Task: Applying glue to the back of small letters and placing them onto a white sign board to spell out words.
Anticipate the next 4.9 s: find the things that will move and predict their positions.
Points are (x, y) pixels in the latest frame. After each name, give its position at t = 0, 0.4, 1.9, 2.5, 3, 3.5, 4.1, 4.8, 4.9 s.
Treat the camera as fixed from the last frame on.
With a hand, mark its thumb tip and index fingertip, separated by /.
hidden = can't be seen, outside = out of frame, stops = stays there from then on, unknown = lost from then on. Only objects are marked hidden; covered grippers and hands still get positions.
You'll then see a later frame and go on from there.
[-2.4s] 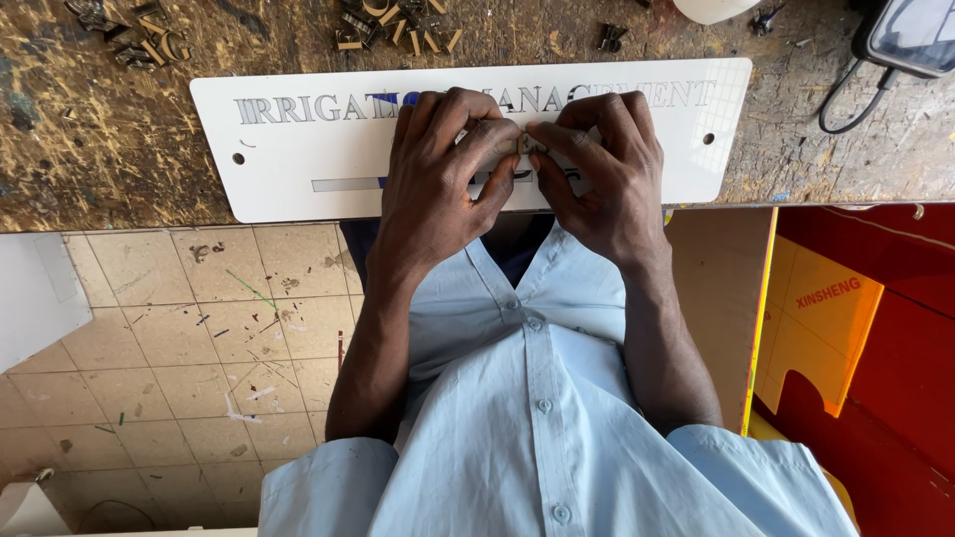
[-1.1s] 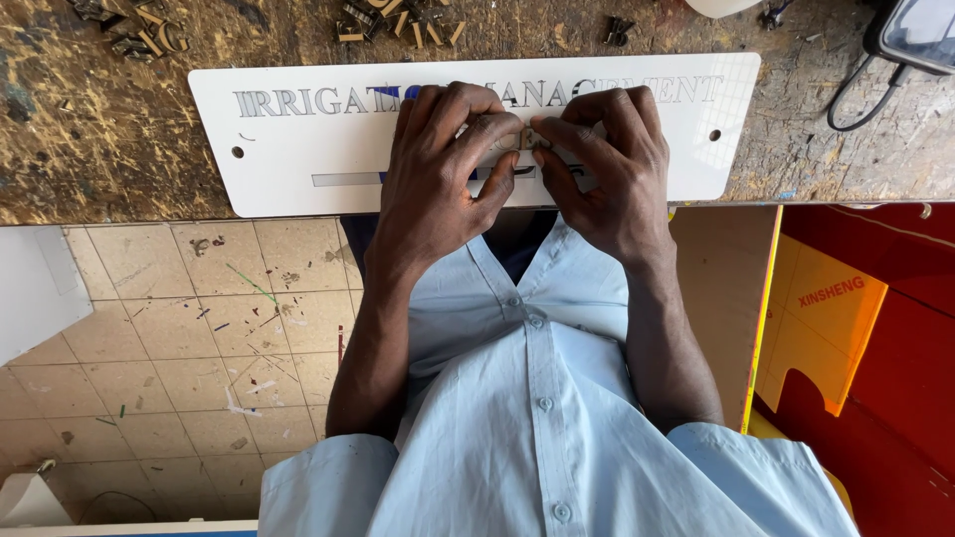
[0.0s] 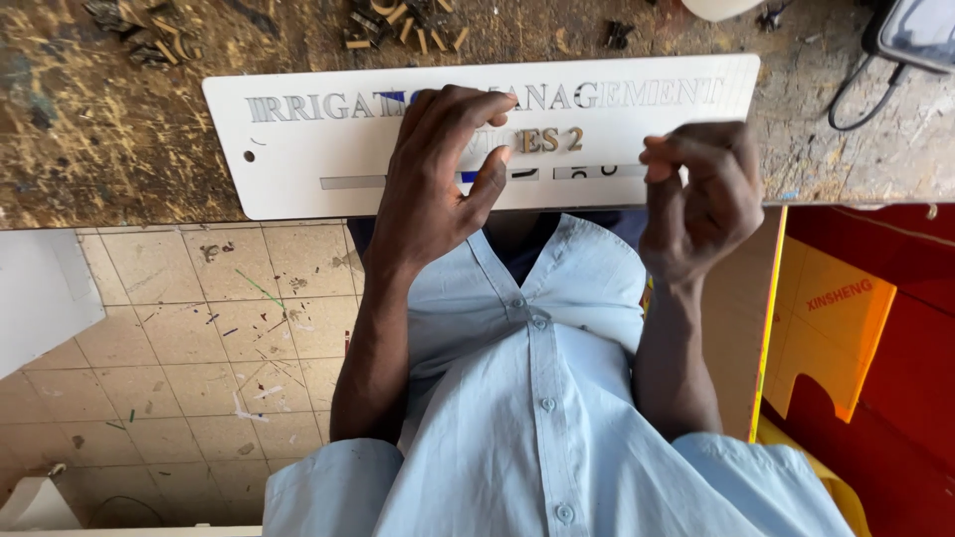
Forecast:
left hand: (507, 148)/(511, 105) (468, 148)/(479, 123) (508, 161)/(508, 139) stops
right hand: (664, 152)/(653, 154) (623, 159)/(610, 149) (624, 133)/(614, 125) (627, 134)/(614, 127) (562, 144)/(565, 117) (567, 140)/(571, 121) stops

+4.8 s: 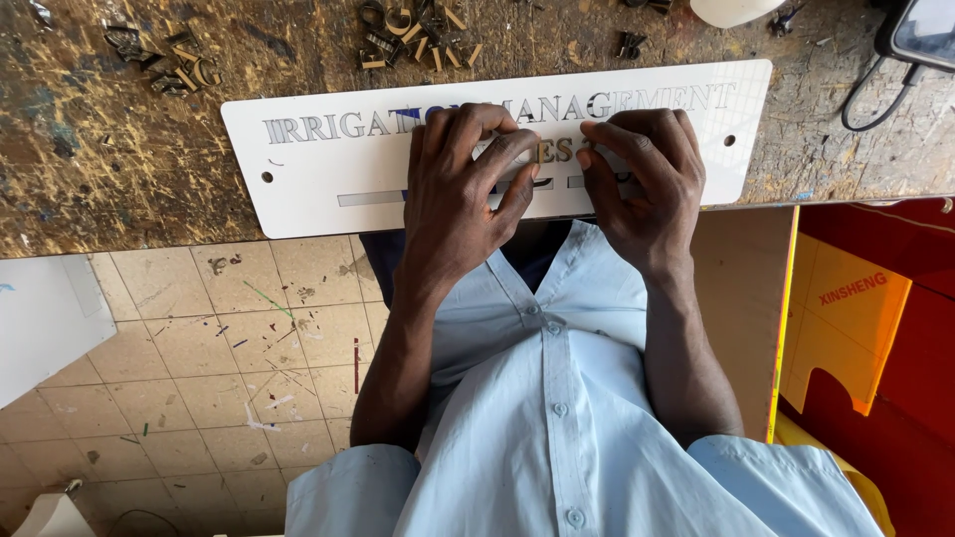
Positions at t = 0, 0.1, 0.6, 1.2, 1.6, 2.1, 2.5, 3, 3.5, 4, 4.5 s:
white glue bottle: (734, 10) (734, 10) (734, 10) (734, 10) (734, 10) (734, 10) outside outside outside (745, 46) (738, 38)
small gold letter C: hidden hidden hidden hidden hidden hidden hidden outside (547, 70) (470, 136) hidden
left hand: (526, 165)/(531, 148) (526, 165)/(531, 148) (510, 168)/(527, 136) (436, 177)/(523, 106) (589, 271)/(559, 41) (569, 109)/(569, 80) (631, 10)/outside outside (532, 81)/(557, 49) (456, 138)/(492, 121) (496, 154)/(503, 105)
right hand: (584, 145)/(586, 128) (585, 146)/(587, 129) (589, 142)/(588, 130) (588, 329)/(545, 214) (634, 198)/(630, 103) (727, 23)/outside (738, 8)/outside (739, 5)/outside (767, 11)/outside (732, 73)/outside (726, 69)/outside

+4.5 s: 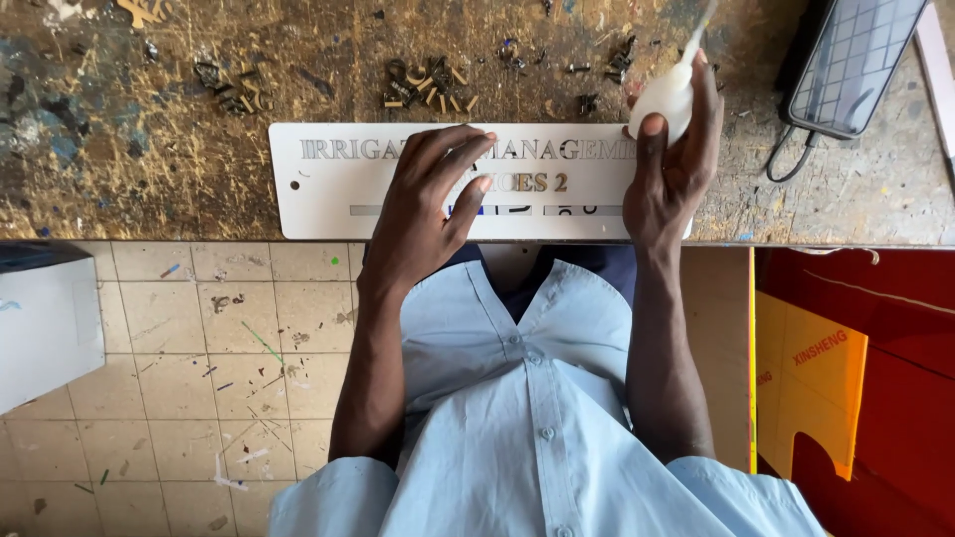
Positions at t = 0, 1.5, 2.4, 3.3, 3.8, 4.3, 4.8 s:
white sign board: (483, 180) (552, 160) stops
white glue bottle: (664, 103) (717, 119) (670, 184) (657, 184) stops
small gold letter C: hidden (557, 157) (536, 154) stops
left hand: (484, 176)/(491, 140) (555, 164)/(563, 152) (528, 163)/(543, 141) (533, 163)/(547, 142) stops
right hand: (657, 123)/(702, 70) (695, 123)/(733, 107) (652, 192)/(672, 173) (639, 190)/(662, 172) stops

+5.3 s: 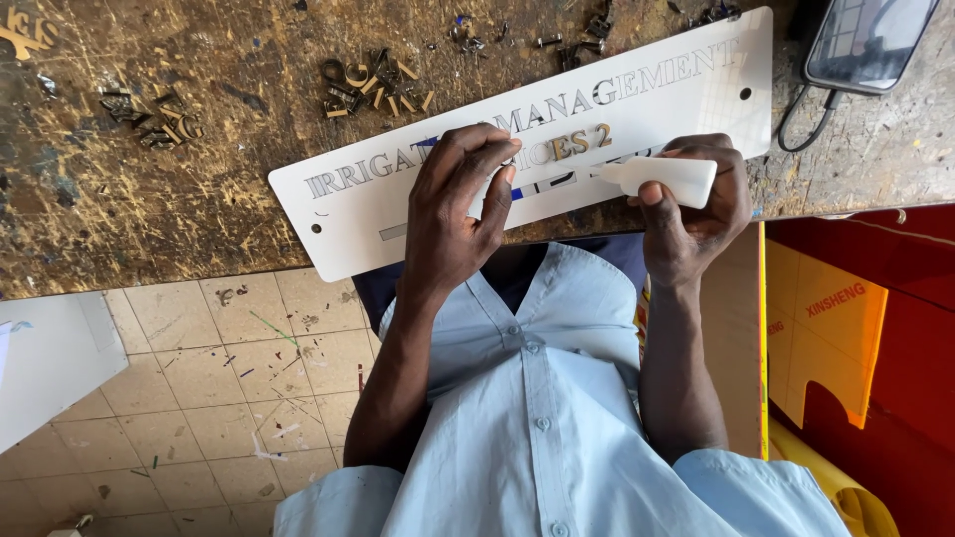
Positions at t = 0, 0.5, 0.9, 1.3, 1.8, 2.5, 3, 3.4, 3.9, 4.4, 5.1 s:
white glue bottle: (667, 179) (657, 178) (651, 182) (655, 180) (690, 170) (704, 93) (694, 95) stops
small gold letter C: (510, 160) (511, 160) (509, 160) (509, 159) (516, 163) (539, 163) (543, 157) (541, 179) (546, 212) (568, 179) (545, 169)
left hand: (508, 168)/(521, 143) (507, 168)/(519, 143) (507, 168)/(519, 143) (507, 169)/(519, 141) (516, 174)/(526, 142) (536, 176)/(552, 140) (543, 170)/(554, 119) (546, 192)/(555, 147) (536, 223)/(551, 194) (532, 200)/(539, 172) (537, 176)/(544, 154)
right hand: (651, 186)/(672, 156) (633, 189)/(664, 158) (626, 191)/(658, 160) (630, 189)/(662, 160) (675, 188)/(706, 153) (681, 109)/(737, 83) (665, 167)/(686, 160) (554, 189)/(547, 179) (550, 221)/(553, 205) (577, 186)/(578, 169) (554, 171)/(549, 153)

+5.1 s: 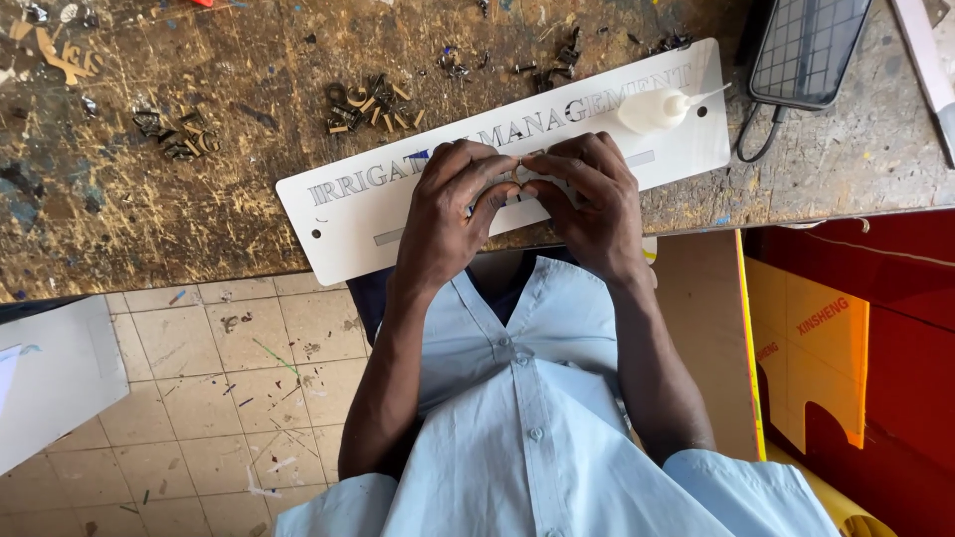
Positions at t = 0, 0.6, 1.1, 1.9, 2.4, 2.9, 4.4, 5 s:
right hand: (529, 177)/(524, 159) (535, 171)/(525, 164) (564, 162)/(555, 158) (563, 159)/(551, 154) (551, 165)/(541, 162) (536, 171)/(527, 174) (544, 177)/(531, 178) (536, 174)/(529, 180)

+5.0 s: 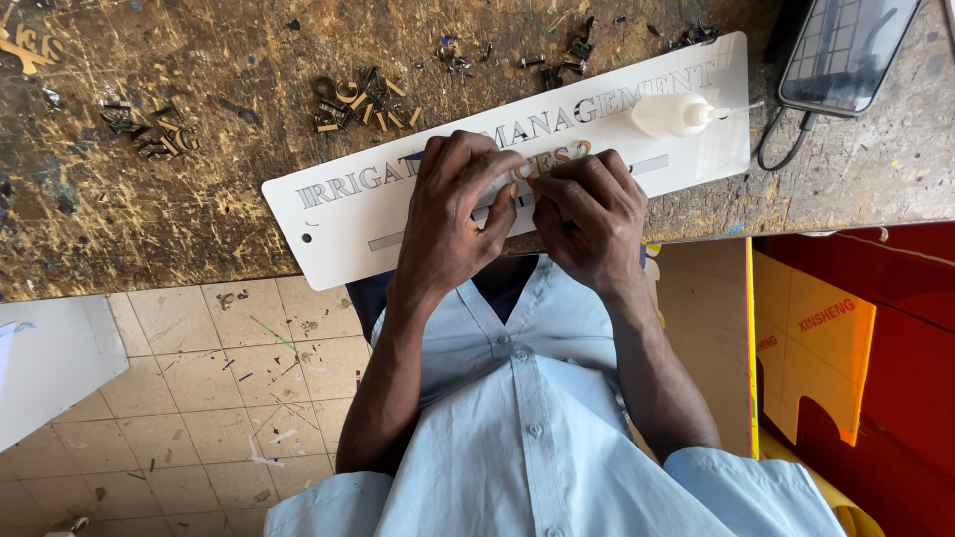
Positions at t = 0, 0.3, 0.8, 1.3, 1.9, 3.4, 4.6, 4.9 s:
small gold letter I: hidden hidden hidden hidden hidden hidden (516, 65) (559, 167)
left hand: (514, 183)/(528, 158) (504, 176)/(523, 173) (502, 176)/(523, 174) (502, 181)/(521, 182) (502, 181)/(519, 185) (491, 154)/(518, 165) (528, 68)/(540, 52) (560, 165)/(571, 161)
right hand: (540, 181)/(533, 188) (541, 183)/(533, 190) (542, 183)/(530, 189) (547, 181)/(534, 184) (543, 183)/(535, 182) (584, 182)/(593, 152) (578, 179)/(569, 167) (552, 205)/(585, 157)

